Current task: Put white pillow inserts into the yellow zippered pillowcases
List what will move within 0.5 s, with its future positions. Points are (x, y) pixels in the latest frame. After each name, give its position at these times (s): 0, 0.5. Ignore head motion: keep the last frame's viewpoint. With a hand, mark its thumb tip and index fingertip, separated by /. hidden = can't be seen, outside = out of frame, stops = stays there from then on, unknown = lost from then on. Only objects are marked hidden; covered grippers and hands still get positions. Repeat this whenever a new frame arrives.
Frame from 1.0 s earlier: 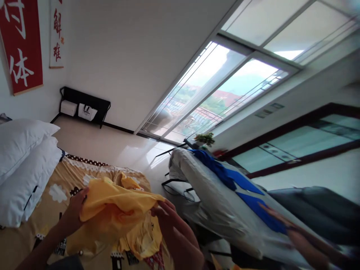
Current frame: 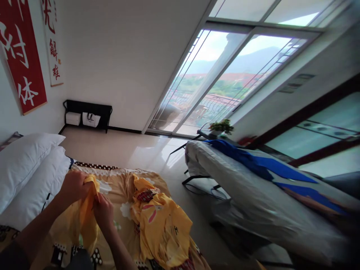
left hand: (87, 181)/(85, 186) (52, 167)/(58, 163)
right hand: (96, 199)/(92, 196) (122, 209)/(117, 206)

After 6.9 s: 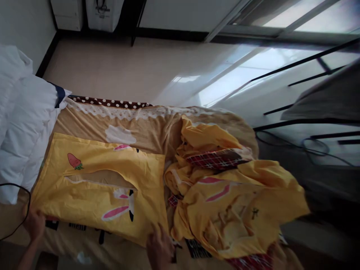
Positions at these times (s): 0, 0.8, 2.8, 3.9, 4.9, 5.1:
yellow rabbit-print pillowcase: (101, 187) (105, 189) (107, 184) (110, 179) stops
right hand: (152, 234)/(148, 224) (134, 216)/(141, 208) unknown

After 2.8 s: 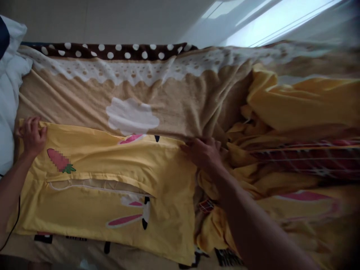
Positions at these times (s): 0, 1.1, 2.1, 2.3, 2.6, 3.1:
left hand: (46, 127)/(38, 119) (65, 146)/(60, 132) stops

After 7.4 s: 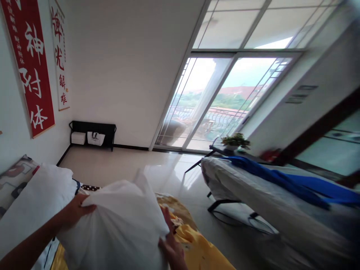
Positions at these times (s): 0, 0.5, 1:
white pillow insert: (115, 227) (119, 240) (115, 254)
left hand: (96, 203)/(94, 203) (62, 199)/(66, 183) (92, 226)/(92, 215)

